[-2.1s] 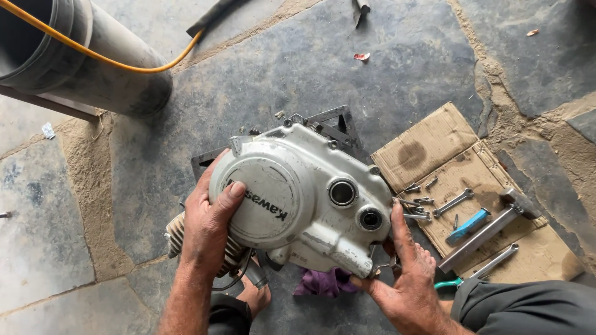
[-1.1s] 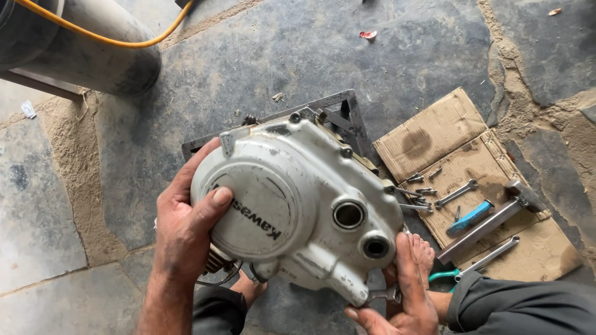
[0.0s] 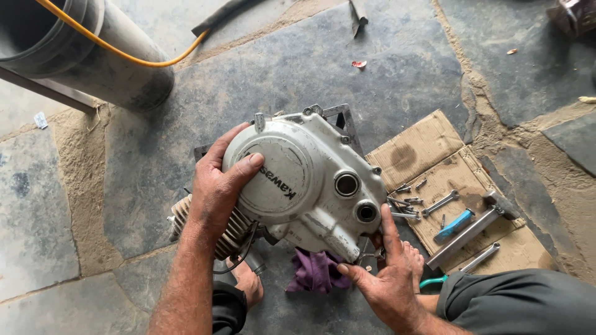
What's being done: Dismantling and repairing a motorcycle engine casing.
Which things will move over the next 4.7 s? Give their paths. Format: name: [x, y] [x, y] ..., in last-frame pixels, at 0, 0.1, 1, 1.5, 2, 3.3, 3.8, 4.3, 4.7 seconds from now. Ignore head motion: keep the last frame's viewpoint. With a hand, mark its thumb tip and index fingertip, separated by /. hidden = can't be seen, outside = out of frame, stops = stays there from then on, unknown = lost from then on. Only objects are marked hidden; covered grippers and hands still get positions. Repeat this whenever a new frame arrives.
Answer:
silver Kawasaki engine cover: [303, 186] [304, 185] [306, 188] [304, 186] [307, 183] [309, 177] [309, 176] [307, 186] [330, 169]
left hand: [260, 159]/[247, 129] [260, 159]/[249, 129] [256, 153]/[252, 134] [255, 157]/[251, 138] [255, 149]/[250, 132] [261, 147]/[251, 134] [259, 147]/[247, 134] [242, 181]/[216, 163] [369, 253]/[309, 226]
right hand: [342, 270]/[389, 205] [340, 269]/[390, 204] [351, 240]/[380, 199] [364, 234]/[378, 193] [360, 235]/[375, 187] [360, 228]/[375, 182] [363, 222]/[375, 184] [370, 224]/[382, 186] [392, 220]/[401, 191]

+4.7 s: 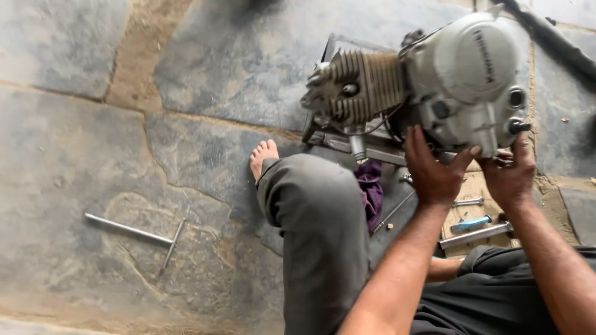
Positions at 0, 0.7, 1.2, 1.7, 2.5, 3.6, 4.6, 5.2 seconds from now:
silver Kawasaki engine cover: [470, 84] [515, 74] [478, 77] [487, 71] [497, 86] [488, 84] stops
T-handle socket wrench: [394, 210] hidden hidden [413, 194] outside outside outside outside
left hand: [478, 149]/[416, 126] [450, 115]/[433, 119] [455, 126]/[430, 107] [484, 119]/[444, 101] [485, 130]/[456, 115] [478, 129]/[444, 109] [482, 128]/[444, 111] [478, 126]/[445, 112]
right hand: [477, 149]/[501, 127] [504, 163]/[564, 135] [420, 198]/[420, 199] [391, 195]/[390, 197] outside [572, 135]/[589, 108] [581, 106]/outside [588, 152]/outside

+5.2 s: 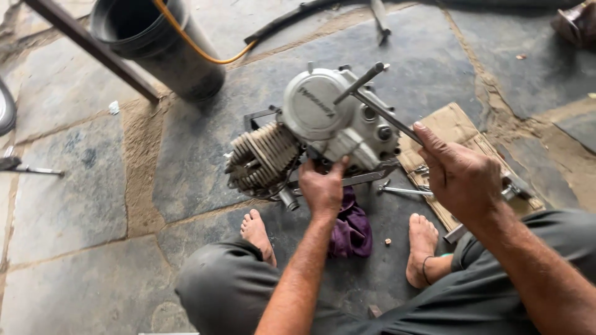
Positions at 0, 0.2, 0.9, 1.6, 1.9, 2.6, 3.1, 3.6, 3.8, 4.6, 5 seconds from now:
T-handle socket wrench: [410, 133] [442, 123] [424, 136] [445, 173] [488, 144] [451, 147] [464, 169] [425, 168] [430, 168] [450, 162] [419, 223]
right hand: [421, 149]/[419, 126] [446, 142]/[448, 119] [433, 151]/[431, 129] [462, 186]/[457, 164] [491, 171]/[497, 148] [466, 169]/[466, 146] [474, 179]/[478, 156] [448, 183]/[440, 163] [447, 181]/[441, 160] [445, 167]/[444, 166] [413, 221]/[413, 220]

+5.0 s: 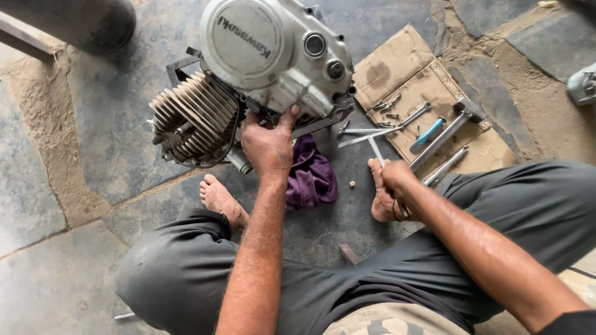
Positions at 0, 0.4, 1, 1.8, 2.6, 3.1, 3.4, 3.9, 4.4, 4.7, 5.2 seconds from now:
silver Kawasaki engine cover: [275, 54] [274, 57] [272, 57] [273, 63] [269, 73] [269, 80] [273, 77] [276, 79] [271, 72] [272, 65] [272, 62]
T-handle socket wrench: [385, 167] [340, 191] [358, 195] stops
steel casing bolt: hidden hidden hidden hidden outside [268, 8] [267, 9] [268, 5] stops
left hand: [299, 107]/[270, 108] [297, 109]/[268, 109] [296, 108]/[269, 109] [298, 113]/[268, 112] [294, 121]/[264, 124] [296, 128]/[269, 132] [299, 127]/[271, 130] [301, 124]/[271, 130] [298, 122]/[264, 116] [300, 116]/[268, 114] [300, 113]/[272, 110]
right hand: [379, 167]/[379, 166] [347, 199]/[343, 192] [377, 154]/[377, 148] [394, 114]/[390, 109] outside outside outside outside [413, 57]/[415, 51] [408, 126]/[405, 116] [397, 128]/[395, 120]

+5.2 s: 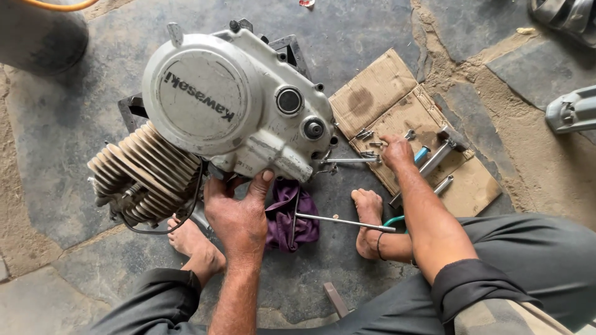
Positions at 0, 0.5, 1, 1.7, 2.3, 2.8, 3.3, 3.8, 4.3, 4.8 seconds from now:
silver Kawasaki engine cover: [237, 106] [238, 115] [238, 116] [239, 116] [240, 118] [238, 118] [234, 114] [236, 109] [237, 111] [240, 99]
steel casing bolt: hidden hidden [343, 59] [304, 54] [278, 55] [278, 53] [279, 51] stops
left hand: [272, 172]/[239, 159] [271, 176]/[236, 166] [269, 178]/[236, 172] [270, 178]/[236, 170] [272, 178]/[235, 170] [269, 177]/[233, 164] [268, 173]/[229, 163] [269, 171]/[232, 161] [269, 173]/[232, 164] [274, 164]/[237, 158]
right hand: [383, 147]/[381, 138] [386, 143]/[385, 138] [360, 56]/[360, 53] [317, 45]/[314, 47] [288, 48]/[283, 47] [301, 53]/[279, 58] [302, 64]/[275, 61] [283, 36]/[282, 46] [306, 18]/[314, 30] [404, 158]/[407, 151]

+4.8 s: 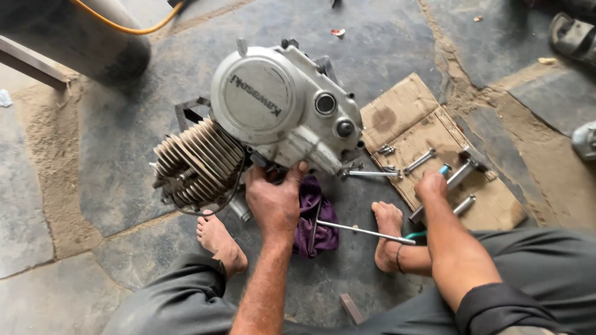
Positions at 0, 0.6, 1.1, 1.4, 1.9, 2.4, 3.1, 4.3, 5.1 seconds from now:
silver Kawasaki engine cover: [284, 109] [283, 109] [281, 114] [276, 118] [276, 119] [274, 121] [282, 110] [283, 109] [282, 129]
steel casing bolt: hidden hidden [380, 78] [351, 99] stops
steel casing bolt: hidden hidden hidden hidden hidden hidden hidden [403, 148] [331, 180]
left hand: [308, 162]/[275, 158] [307, 160]/[278, 156] [304, 165]/[273, 162] [300, 169]/[269, 165] [297, 168]/[269, 164] [298, 172]/[267, 168] [308, 162]/[278, 153] [306, 162]/[278, 155] [322, 201]/[326, 176]
right hand: [422, 181]/[425, 175] [419, 180]/[417, 178] [397, 84]/[392, 78] [359, 103]/[357, 95] [351, 95]/[349, 92] [356, 88]/[356, 83] [401, 172]/[406, 166] [401, 157]/[403, 154] [347, 177]/[352, 172]

